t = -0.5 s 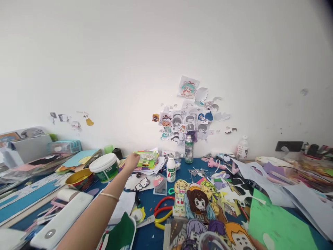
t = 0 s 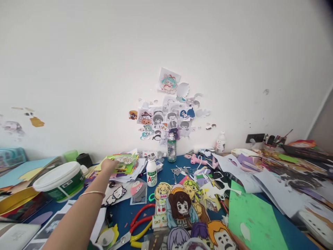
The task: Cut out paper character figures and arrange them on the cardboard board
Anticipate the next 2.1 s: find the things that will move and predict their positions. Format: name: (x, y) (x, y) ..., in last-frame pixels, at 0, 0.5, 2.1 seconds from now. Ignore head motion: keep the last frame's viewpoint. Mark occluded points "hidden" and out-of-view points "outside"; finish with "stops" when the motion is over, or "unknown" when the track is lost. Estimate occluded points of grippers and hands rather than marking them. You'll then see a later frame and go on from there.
clear plastic bag of paper pieces: (123, 167) (126, 172) outside

